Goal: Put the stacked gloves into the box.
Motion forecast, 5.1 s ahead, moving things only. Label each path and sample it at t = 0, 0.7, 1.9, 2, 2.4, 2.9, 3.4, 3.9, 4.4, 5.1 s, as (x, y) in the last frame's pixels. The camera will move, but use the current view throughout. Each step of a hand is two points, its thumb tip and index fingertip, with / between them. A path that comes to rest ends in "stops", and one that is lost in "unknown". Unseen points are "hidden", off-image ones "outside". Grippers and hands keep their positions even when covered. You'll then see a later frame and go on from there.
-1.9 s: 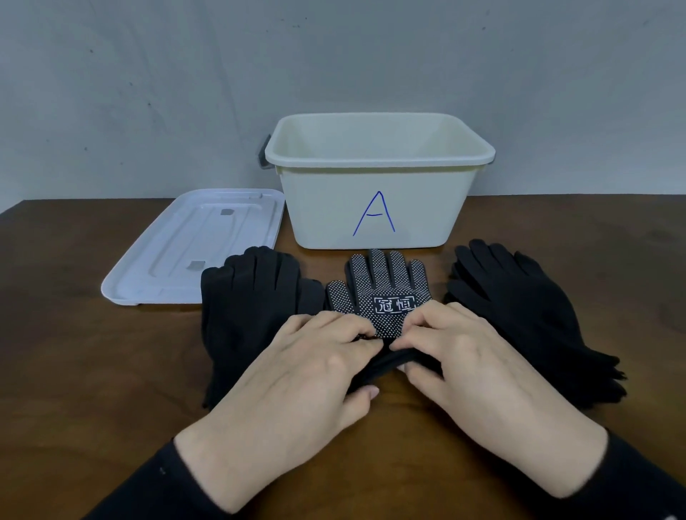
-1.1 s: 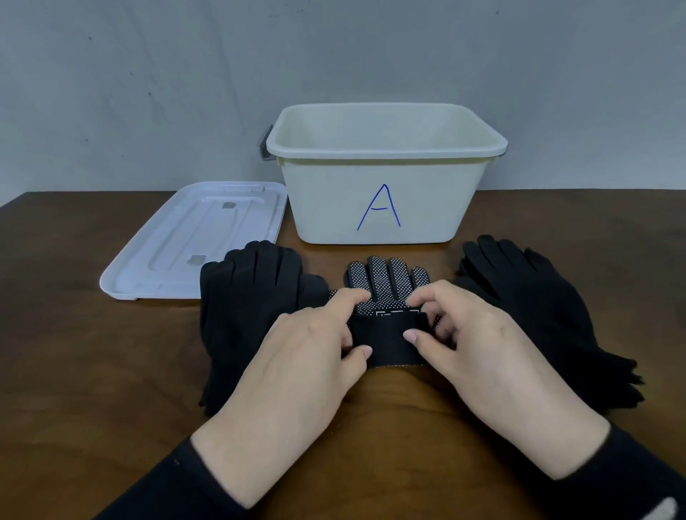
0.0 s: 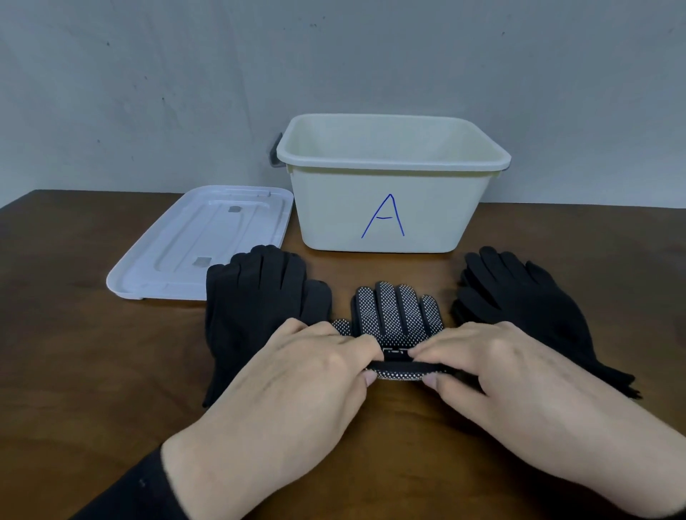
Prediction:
pair of black dotted gloves: (394, 341) (390, 343) (414, 363) (409, 359) (400, 357) (407, 270) (412, 143) hidden hidden hidden
black dotted glove: (531, 309) (531, 309) (531, 309) (531, 309) (531, 309) (531, 309) (531, 309) (531, 309) (531, 309) (555, 296)
left hand: (379, 358)/(383, 361) (365, 330)/(370, 298) (399, 352)/(407, 328) (392, 337)/(391, 307) (369, 306)/(356, 281) (287, 267)/(298, 265) (276, 271)/(288, 270) (286, 270)/(289, 266) (305, 284)/(299, 256) (315, 331)/(305, 326)
right hand: (422, 368)/(400, 356) (414, 344)/(403, 332) (425, 365)/(419, 351) (423, 357)/(411, 339) (409, 357)/(382, 319) (438, 287)/(415, 282) (425, 134)/(417, 134) (409, 107)/(402, 112) (557, 367)/(538, 351) (619, 270)/(618, 287)

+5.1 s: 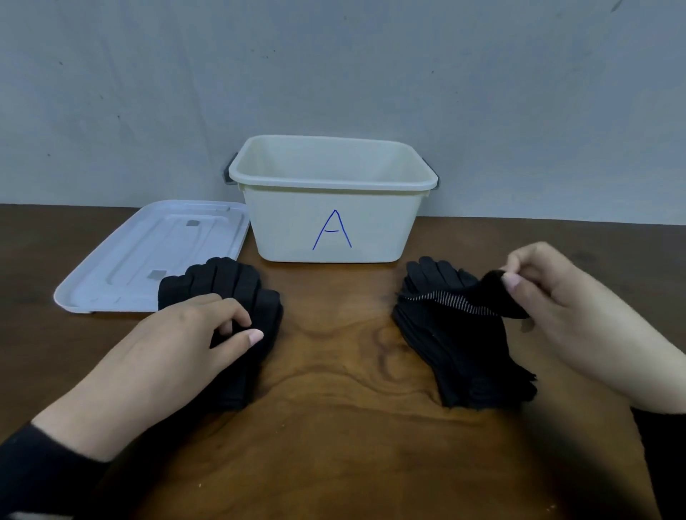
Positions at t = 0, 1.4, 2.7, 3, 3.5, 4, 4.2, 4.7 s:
black dotted glove: (472, 297) (337, 316) (340, 342) stops
black dotted glove: (230, 306) (206, 318) (363, 268) (329, 191) (332, 330) (341, 328) stops
left hand: (260, 335)/(252, 331) (234, 376)/(213, 377) (257, 329)/(278, 344) (233, 314)/(255, 328) (285, 354)/(315, 329) (277, 366)/(295, 331) (276, 358)/(293, 338) (282, 334)/(307, 314)
right hand: (507, 273)/(506, 287) (304, 368)/(294, 358) (356, 188)/(352, 208) (350, 143)/(339, 157) (325, 396)/(323, 368) (336, 347)/(323, 334) (343, 349)/(324, 331) (351, 352)/(321, 340)

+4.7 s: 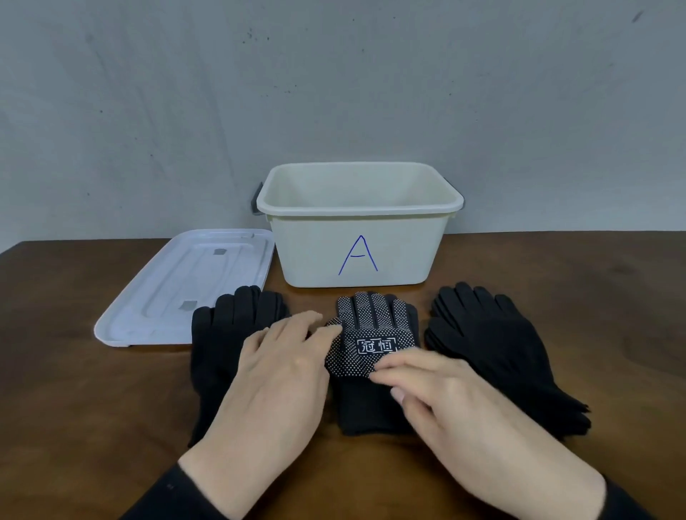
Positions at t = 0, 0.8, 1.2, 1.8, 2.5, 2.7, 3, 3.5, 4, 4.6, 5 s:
black dotted glove: (374, 370) (377, 369) (376, 364) (371, 363) (375, 361) (373, 358) (373, 365) (372, 376) (382, 372) (382, 364) (383, 390)
black dotted glove: (373, 357) (375, 360) (372, 357) (367, 359) (371, 357) (369, 355) (369, 362) (369, 374) (379, 370) (380, 363) (380, 388)
left hand: (316, 366)/(339, 342) (364, 422)/(372, 393) (388, 423)/(376, 372) (356, 378)/(359, 360) (352, 418)/(365, 390) (346, 412)/(356, 377) (340, 391)/(363, 373) (345, 373)/(354, 337) (350, 378)/(362, 362) (355, 394)/(366, 364) (354, 370)/(354, 336)
right hand: (388, 385)/(357, 372) (381, 433)/(364, 383) (396, 405)/(377, 387) (386, 376)/(394, 373) (394, 412)/(368, 357) (389, 397)/(369, 356) (388, 396)/(371, 385) (392, 384)/(385, 354) (401, 381)/(383, 370) (388, 386)/(372, 356) (394, 384)/(382, 366)

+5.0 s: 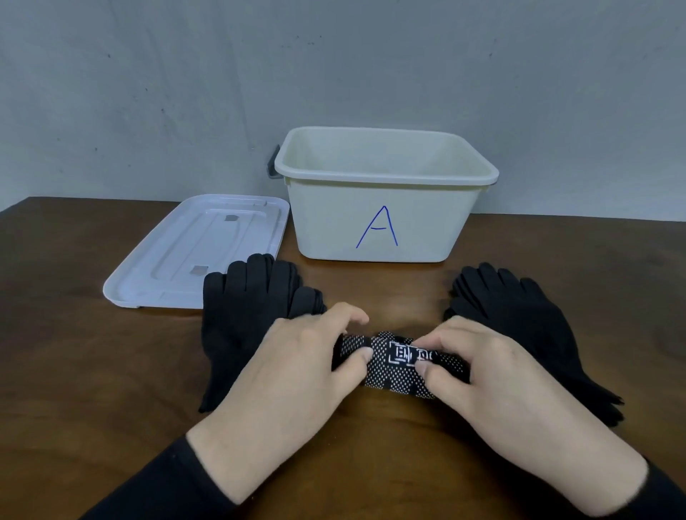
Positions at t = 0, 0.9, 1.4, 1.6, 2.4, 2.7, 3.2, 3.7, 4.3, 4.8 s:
black dotted glove: (401, 367) (391, 367) (366, 116) (347, 164) hidden hidden hidden hidden hidden hidden
black dotted glove: (401, 365) (391, 365) (365, 114) (347, 162) hidden hidden hidden hidden hidden hidden
black dotted glove: (525, 324) (525, 324) (525, 324) (525, 324) (525, 324) (525, 324) (529, 319) (525, 288) (442, 230) (380, 324)
left hand: (375, 345)/(376, 309) (272, 269)/(284, 275) (278, 276)/(286, 276) (278, 275)/(288, 275) (283, 281)/(290, 278) (308, 306)/(298, 309) (309, 347)/(274, 354) (305, 391)/(269, 382) (295, 407)/(272, 394) (297, 358)/(263, 375)
right hand: (415, 362)/(402, 343) (403, 359)/(383, 363) (375, 107)/(364, 104) (352, 160)/(348, 158) (445, 214)/(444, 234) (555, 408)/(528, 378) (562, 319)/(559, 331) (584, 264)/(583, 259) (463, 144)/(454, 144) (332, 400)/(342, 383)

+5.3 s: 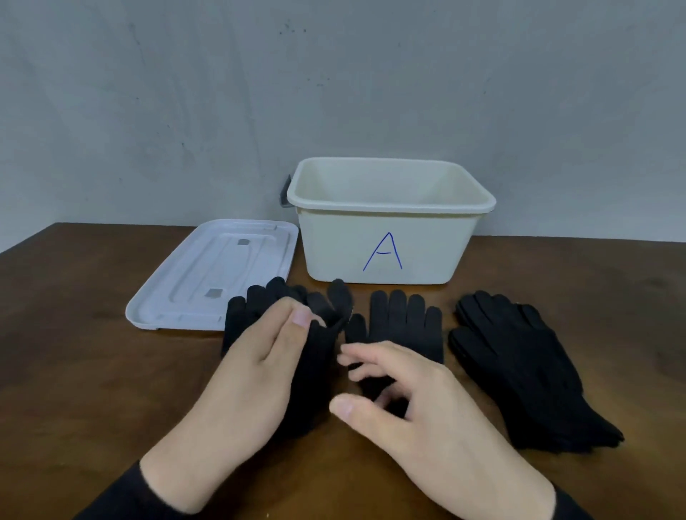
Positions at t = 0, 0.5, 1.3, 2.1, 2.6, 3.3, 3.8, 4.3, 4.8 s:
black dotted glove: (313, 338) (390, 339) (432, 245) (399, 355) stops
left hand: (300, 304)/(325, 333) (328, 320)/(351, 306) (309, 325)/(317, 331) (351, 371)/(366, 325) (356, 410)/(395, 368) (332, 368)/(353, 356) (375, 351)/(388, 345) (370, 317)/(372, 290) (367, 308)/(386, 294)
right hand: (333, 401)/(330, 349) (422, 321)/(403, 329) (439, 181)/(431, 188) (382, 418)/(375, 409) (425, 452)/(398, 397) (412, 451)/(391, 403) (410, 444)/(391, 401) stops

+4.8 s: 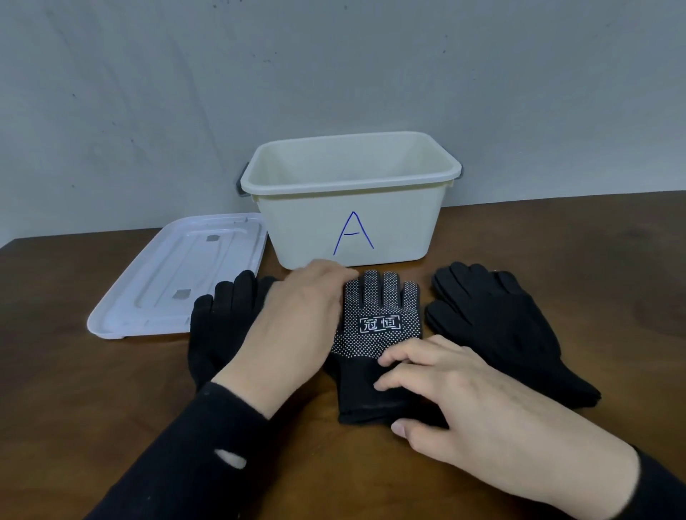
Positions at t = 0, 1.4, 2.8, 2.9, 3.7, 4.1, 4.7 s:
black dotted glove: (377, 341) (369, 344) (368, 361) (366, 357) (376, 351) (374, 345) (374, 362)
left hand: (334, 293)/(355, 276) (350, 361)/(361, 330) (357, 368)/(369, 363) (353, 360)/(364, 350) (365, 400)/(370, 368) (358, 378)/(367, 342) (356, 347)/(343, 301)
right hand: (385, 428)/(363, 381) (386, 365)/(389, 346) (393, 379)/(379, 370) (392, 365)/(378, 343) (408, 399)/(381, 361) (389, 372)/(366, 345) (384, 358)/(371, 320)

